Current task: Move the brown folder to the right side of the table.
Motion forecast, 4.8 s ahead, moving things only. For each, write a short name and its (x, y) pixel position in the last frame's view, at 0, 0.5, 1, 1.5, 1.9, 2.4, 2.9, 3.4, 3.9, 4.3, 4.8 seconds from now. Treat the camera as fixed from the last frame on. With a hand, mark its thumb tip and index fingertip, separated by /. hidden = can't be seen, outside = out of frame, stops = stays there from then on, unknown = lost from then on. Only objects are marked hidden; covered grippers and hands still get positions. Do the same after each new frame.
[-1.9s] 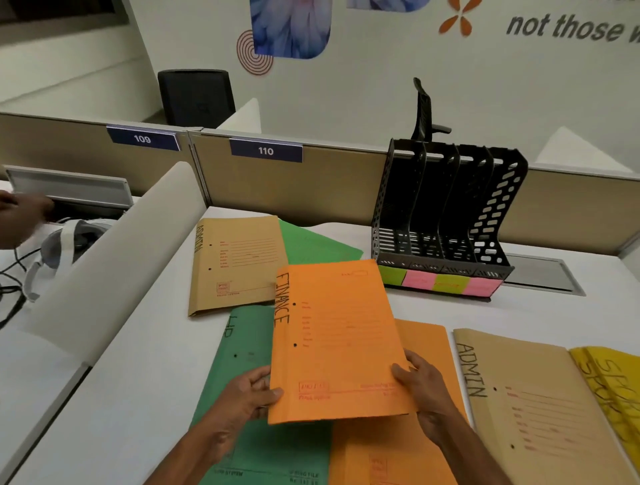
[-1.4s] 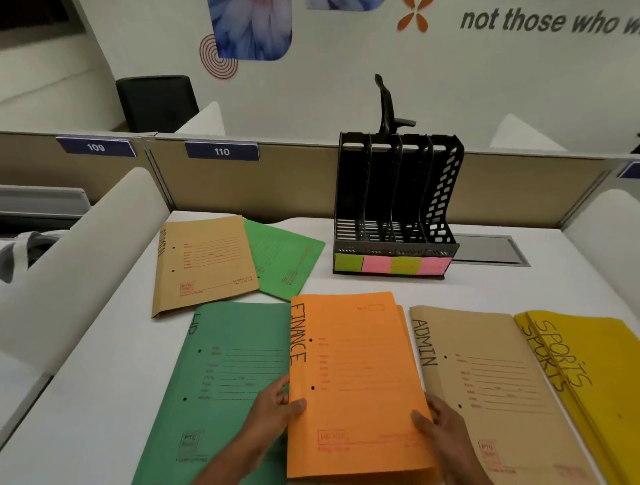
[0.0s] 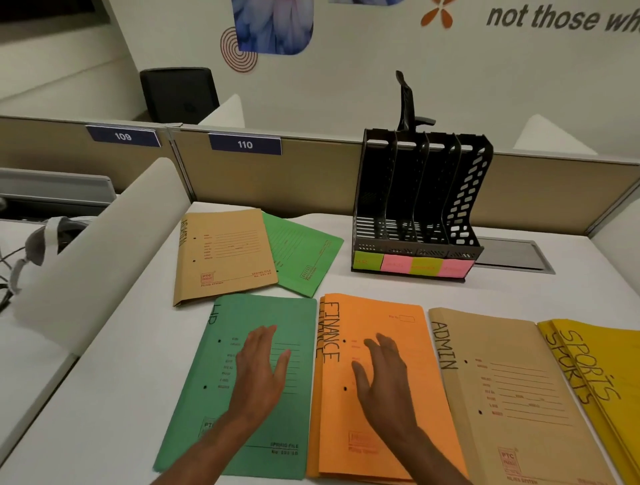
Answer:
brown ADMIN folder: (225, 254) (225, 254) (225, 254) (224, 252) (223, 251) (212, 241) (265, 282) (331, 359) (438, 392) (487, 404) (504, 405)
left hand: (286, 351)/(272, 325) (242, 312)/(225, 285) (202, 285)/(186, 268) (192, 276)/(176, 270) (187, 270)/(177, 268) (163, 261)/(159, 256) (194, 310)/(201, 302) (275, 353)/(279, 346) (402, 381)/(399, 368) (461, 399)/(459, 392) (487, 412)/(481, 398)
right hand: (357, 362)/(366, 339) (278, 313)/(291, 293) (247, 286)/(261, 268) (247, 282)/(261, 270) (247, 277)/(259, 271) (253, 262)/(266, 258) (306, 294)/(306, 287) (390, 375)/(389, 356) (499, 414)/(509, 391) (560, 421)/(578, 408) (582, 425)/(598, 414)

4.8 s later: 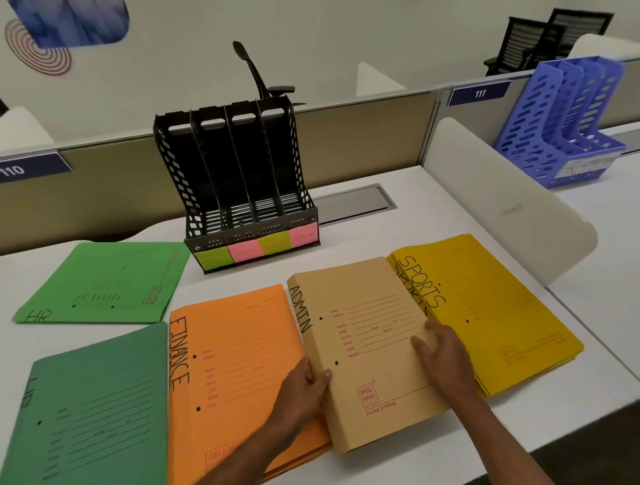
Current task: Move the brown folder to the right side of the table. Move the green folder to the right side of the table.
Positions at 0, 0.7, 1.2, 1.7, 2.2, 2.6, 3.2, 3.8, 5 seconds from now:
brown ADMIN folder: (368, 346) (362, 323) stops
bright green HR folder: (110, 281) (110, 281) (110, 281) (110, 281) (110, 281) (50, 282) (36, 288) (26, 351) (80, 448)
left hand: (329, 369)/(327, 357) (296, 362)/(277, 342) (171, 347)/(144, 322) (70, 340)/(35, 322) (91, 329)/(77, 311) (96, 327)/(84, 312) (62, 325)/(58, 334) (24, 390)/(25, 374) outside
right hand: (415, 340)/(427, 323) (371, 342)/(377, 326) (234, 343)/(237, 321) (134, 332)/(142, 307) (132, 306)/(155, 288) (141, 297)/(166, 288) (114, 312)/(137, 292) (138, 344)/(154, 339) (135, 470)/(144, 442)

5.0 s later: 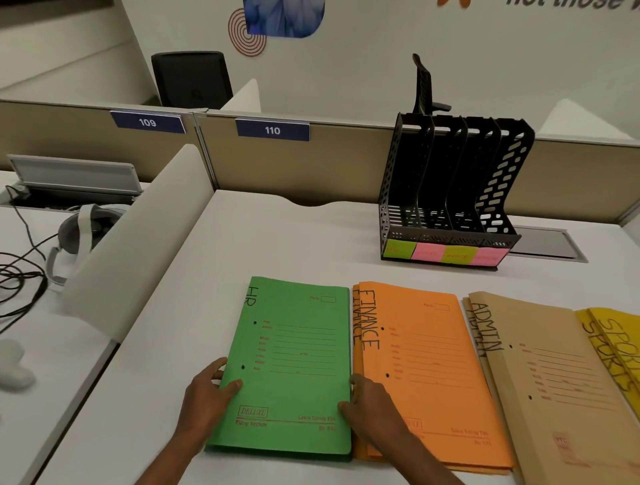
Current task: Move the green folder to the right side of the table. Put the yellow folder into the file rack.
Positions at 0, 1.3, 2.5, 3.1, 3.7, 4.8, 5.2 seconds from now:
bright green HR folder: (292, 362) (270, 347) stops
yellow SPORTS folder: (620, 345) (620, 345) (620, 345) outside outside (452, 215) (442, 141)
left hand: (238, 383)/(232, 359) (484, 383)/(460, 332) outside outside (629, 362)/(613, 334) (458, 237)/(439, 223) (447, 186)/(424, 169)
right hand: (342, 401)/(343, 382) (519, 397)/(531, 365) outside outside outside (505, 249)/(512, 239) (458, 218)/(452, 217)

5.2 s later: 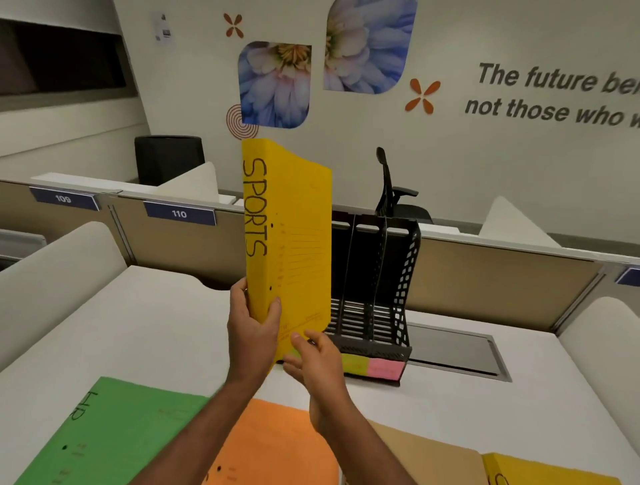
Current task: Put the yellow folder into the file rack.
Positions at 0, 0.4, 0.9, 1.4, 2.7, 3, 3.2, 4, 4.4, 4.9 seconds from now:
yellow SPORTS folder: (288, 245) (296, 224) (306, 230) (314, 230) (326, 270) stops
yellow SPORTS folder: (545, 474) (545, 474) (545, 474) (545, 474) (545, 474) (545, 474) (545, 474) (545, 474) outside outside
left hand: (276, 296)/(253, 276) (295, 281)/(275, 265) (312, 287)/(295, 273) (324, 294)/(308, 276) (360, 391)/(330, 347) outside/(411, 438) outside outside outside outside
right hand: (294, 334)/(302, 328) (296, 304)/(300, 303) (313, 295)/(314, 293) (327, 295)/(325, 293) (384, 390)/(393, 361) outside/(466, 445) outside outside outside outside

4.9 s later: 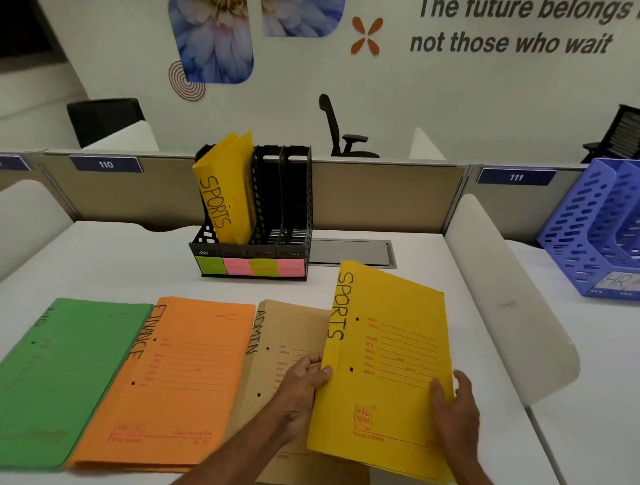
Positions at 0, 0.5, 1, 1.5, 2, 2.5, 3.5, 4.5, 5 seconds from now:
yellow SPORTS folder: (226, 192) (226, 192) (226, 192) (226, 192) (226, 192) (219, 190) (204, 186) stops
yellow SPORTS folder: (385, 368) (322, 319) (236, 242) (195, 185) (194, 149) (212, 154) (229, 169) (232, 188) (232, 188)
left hand: (332, 371)/(332, 362) (277, 317)/(272, 307) (200, 252)/(184, 241) (174, 198)/(157, 188) (191, 192)/(173, 179) (207, 207)/(198, 185) (222, 221)/(224, 220) (223, 258)/(216, 242) (238, 332)/(228, 307)
right hand: (437, 381)/(454, 373) (363, 315)/(372, 315) (264, 276)/(283, 270) (205, 229)/(221, 226) (210, 200)/(215, 204) (224, 184)/(225, 188) (239, 200)/(234, 204) (247, 254)/(259, 242) (267, 330)/(279, 310)

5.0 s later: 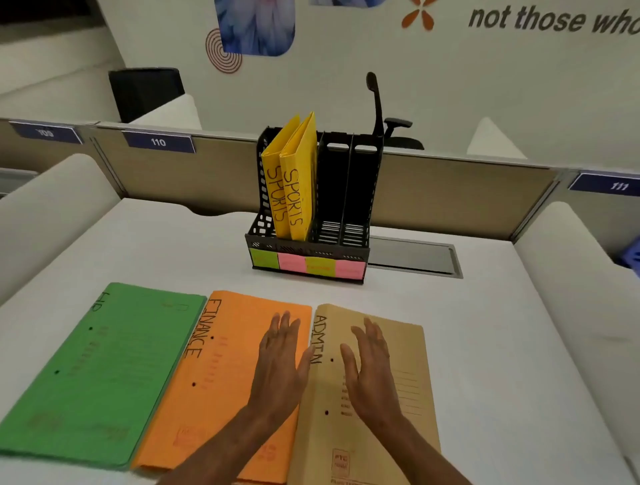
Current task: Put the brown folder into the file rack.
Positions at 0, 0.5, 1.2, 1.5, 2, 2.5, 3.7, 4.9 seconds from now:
brown ADMIN folder: (370, 400) (370, 400) (364, 401) (365, 395) (349, 341) (324, 236) (342, 156) (351, 190)
left hand: (312, 346)/(298, 316) (326, 402)/(310, 377) (332, 400)/(312, 384) (344, 402)/(333, 381) (329, 358)/(318, 337) (313, 267)/(298, 247) (340, 214)/(334, 185) (340, 228)/(339, 216)
right hand: (344, 347)/(352, 324) (378, 413)/(386, 387) (390, 430)/(395, 408) (403, 420)/(411, 403) (410, 365)/(417, 357) (371, 293)/(384, 288) (350, 197)/(347, 198) (360, 215)/(355, 215)

